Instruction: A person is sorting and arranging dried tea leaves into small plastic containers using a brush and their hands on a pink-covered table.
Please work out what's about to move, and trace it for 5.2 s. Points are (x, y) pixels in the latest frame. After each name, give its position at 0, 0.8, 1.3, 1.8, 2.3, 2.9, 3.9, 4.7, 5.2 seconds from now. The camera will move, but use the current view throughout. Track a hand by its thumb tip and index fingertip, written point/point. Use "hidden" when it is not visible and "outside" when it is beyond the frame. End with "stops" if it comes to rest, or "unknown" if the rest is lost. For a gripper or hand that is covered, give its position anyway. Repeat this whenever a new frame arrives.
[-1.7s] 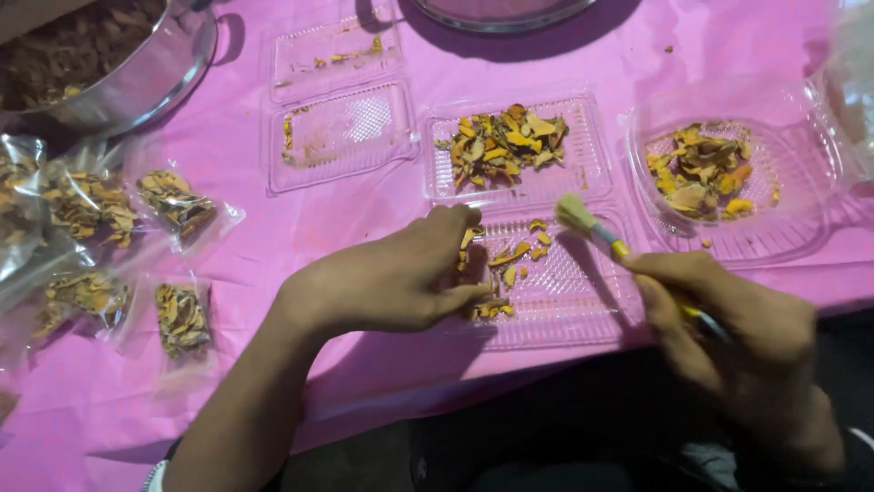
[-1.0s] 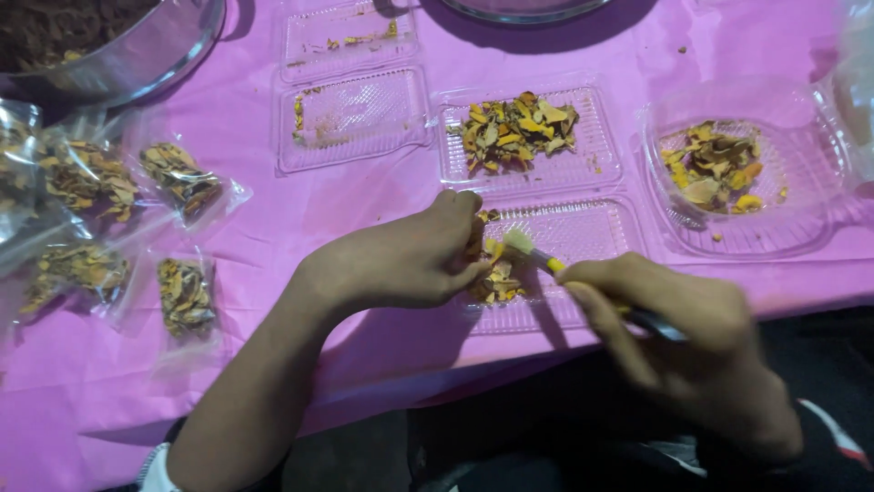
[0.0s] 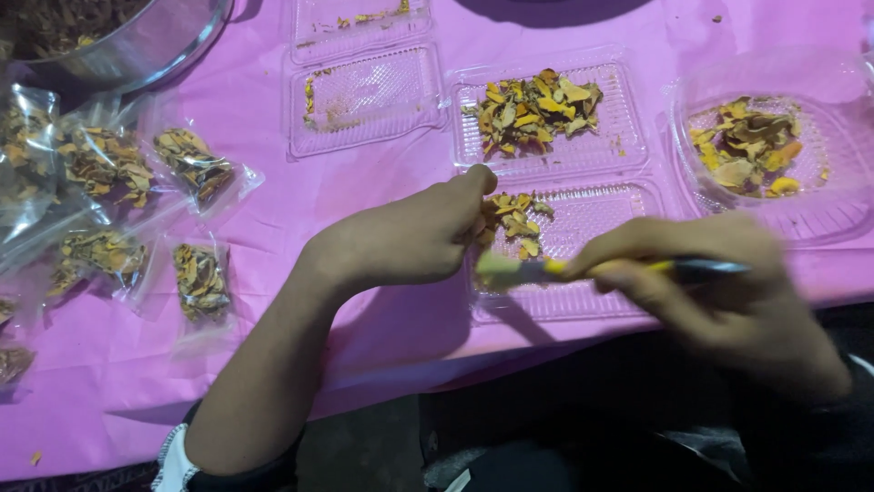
yellow-handled paintbrush: (594, 269) (613, 268) (602, 260) (647, 260) (684, 226) (688, 242) (676, 251) (683, 221) (705, 223)
small heap of dried leaf bits: (511, 227) (511, 232) (512, 229) (518, 225) (522, 208) (519, 210) (529, 210) (538, 205) (520, 212)
left hand: (461, 240)/(472, 233) (456, 250)/(477, 239) (453, 237)/(474, 232) (468, 237)/(479, 231) (475, 255)/(483, 231) (466, 255)/(481, 242) (480, 226)/(481, 225) (526, 213)/(502, 229) (528, 189)/(508, 209)
right hand: (592, 275)/(569, 266) (613, 271)/(589, 265) (595, 272)/(571, 259) (646, 256)/(614, 258) (705, 220)/(665, 219) (707, 233)/(684, 226) (703, 244)/(675, 239) (702, 223)/(674, 215) (746, 256)/(723, 225)

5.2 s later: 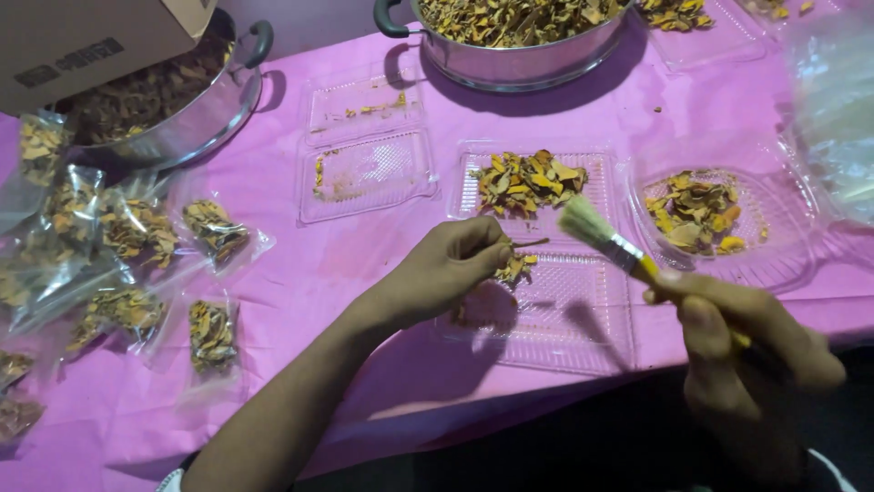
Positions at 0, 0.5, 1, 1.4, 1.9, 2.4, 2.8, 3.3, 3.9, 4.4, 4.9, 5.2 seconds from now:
yellow-handled paintbrush: (653, 276) (561, 316) (599, 294) (646, 293) (658, 317) (621, 273) (529, 261) (569, 254) (516, 253) (496, 262) (532, 264) (614, 288)
dried leaf piece with brown stem: (519, 245) (515, 227) (508, 234) (560, 188) (670, 179) hidden hidden hidden hidden hidden hidden hidden
small heap of dried leaf bits: (513, 269) (513, 269) (513, 269) (513, 269) (513, 269) (513, 269) (470, 285) (476, 295) (469, 297) (470, 296) (475, 302) (486, 298)
left hand: (508, 249)/(492, 266) (506, 237)/(484, 257) (507, 239)/(479, 259) (557, 201)/(533, 220) (649, 191)/(653, 193) (473, 276)/(467, 273) (456, 273)/(467, 245) (438, 279)/(462, 243) (436, 283)/(462, 241) (435, 277)/(457, 248) (460, 294)/(475, 248) (462, 313)/(448, 312)
right hand: (688, 303)/(668, 278) (611, 347)/(582, 330) (628, 329)/(607, 309) (668, 330)/(651, 305) (675, 329)/(654, 311) (626, 290)/(610, 269) (528, 283)/(509, 268) (561, 272)/(546, 261) (513, 268)/(497, 262) (500, 277)/(484, 278) (541, 287)/(514, 274) (631, 306)/(605, 291)

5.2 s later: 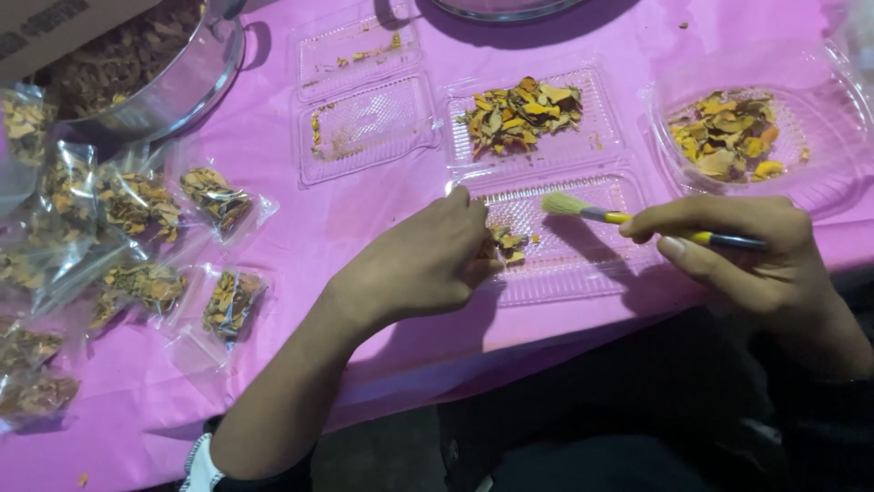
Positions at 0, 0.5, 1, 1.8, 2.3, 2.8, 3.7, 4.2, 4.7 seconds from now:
yellow-handled paintbrush: (645, 224) (664, 232) (656, 241) (651, 229) (599, 241) (645, 222) (680, 237) (694, 245) (642, 213)
pinch of dried leaves with curved stem: hidden hidden hidden (522, 167) (519, 162) (524, 165) (545, 164) (753, 73) hidden
left hand: (479, 264)/(465, 263) (441, 264)/(474, 265) (462, 253)/(482, 249) (518, 175)/(510, 194) (519, 174)/(529, 188) (520, 178)/(505, 202) (548, 158)/(548, 178) (767, 88)/(716, 113) (527, 349)/(511, 357)
right hand: (665, 241)/(635, 228) (686, 248)/(655, 231) (677, 255)/(646, 242) (678, 267)/(651, 240) (658, 265)/(632, 242) (692, 260)/(656, 233) (716, 264)/(685, 234) (716, 269)/(687, 242) (658, 264)/(651, 238)

